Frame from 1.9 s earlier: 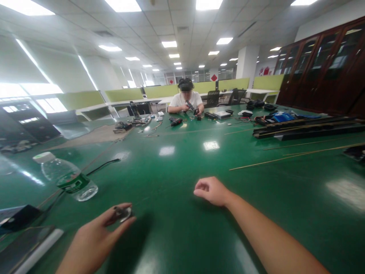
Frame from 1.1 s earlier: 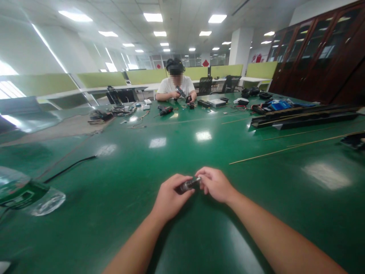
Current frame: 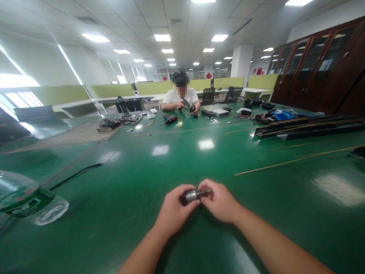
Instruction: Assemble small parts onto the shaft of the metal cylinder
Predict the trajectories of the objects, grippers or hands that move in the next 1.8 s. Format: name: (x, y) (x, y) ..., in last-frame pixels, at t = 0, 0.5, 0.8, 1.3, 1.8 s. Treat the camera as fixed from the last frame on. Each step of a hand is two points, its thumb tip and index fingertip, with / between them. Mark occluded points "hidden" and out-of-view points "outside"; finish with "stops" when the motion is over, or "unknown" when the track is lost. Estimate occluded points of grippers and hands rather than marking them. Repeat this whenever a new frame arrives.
metal cylinder with shaft: (193, 196) (194, 194) (194, 194) (191, 191) (189, 189)
left hand: (197, 201)/(196, 190) (198, 198)/(197, 191) (198, 198)/(197, 191) (196, 195)/(194, 189) (195, 192)/(192, 186)
right hand: (204, 199)/(199, 194) (201, 199)/(199, 196) (201, 198)/(199, 196) (202, 193)/(201, 194) (204, 191)/(203, 192)

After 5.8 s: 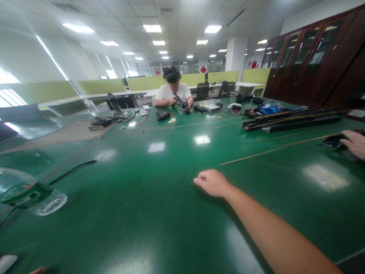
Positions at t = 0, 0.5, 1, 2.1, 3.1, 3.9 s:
metal cylinder with shaft: hidden (176, 183) (178, 186) (185, 183) stops
right hand: (195, 180)/(200, 186) (195, 184)/(201, 188) (198, 186)/(195, 182) (196, 187)/(191, 178) (192, 187)/(190, 184) (193, 185)/(195, 183)

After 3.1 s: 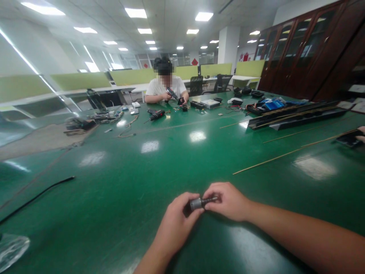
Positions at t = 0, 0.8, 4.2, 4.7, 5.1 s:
right hand: (207, 207)/(204, 203) (207, 204)/(209, 201) (204, 223)/(207, 218) stops

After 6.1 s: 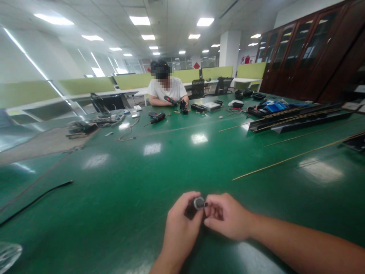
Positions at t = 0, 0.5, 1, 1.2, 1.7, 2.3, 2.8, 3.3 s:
metal cylinder with shaft: (198, 203) (200, 205) (199, 204) (198, 203) (197, 202) (195, 201) (192, 200) (188, 198)
left hand: (199, 208)/(201, 197) (206, 209)/(209, 195) (204, 209)/(202, 199) (203, 208)/(200, 198) (201, 206)/(199, 197) (200, 204)/(196, 195) (197, 201)/(193, 195) (194, 199)/(190, 194)
right hand: (207, 222)/(209, 218) (207, 208)/(209, 204) (208, 207)/(207, 205) (208, 206)/(208, 204) (207, 208)/(209, 204) (207, 204)/(211, 202) (207, 203)/(212, 202) (207, 200)/(212, 201)

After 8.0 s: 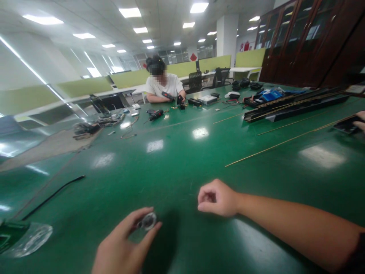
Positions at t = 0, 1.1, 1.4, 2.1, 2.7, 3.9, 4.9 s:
right hand: (198, 210)/(200, 206) (200, 201)/(193, 188) (200, 199)/(194, 184) (200, 199)/(195, 195) (200, 199)/(199, 196) (198, 198)/(200, 195) (197, 197)/(201, 195)

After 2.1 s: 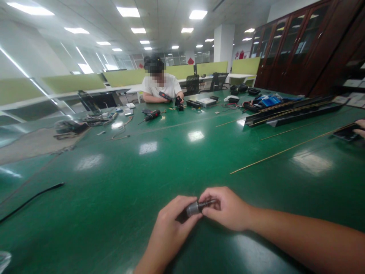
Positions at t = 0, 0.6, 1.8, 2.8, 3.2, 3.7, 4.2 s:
right hand: (205, 213)/(200, 208) (206, 213)/(204, 209) (204, 212)/(205, 208) (203, 211)/(207, 208) (203, 207)/(209, 208) (203, 208)/(208, 206) (204, 207)/(208, 205)

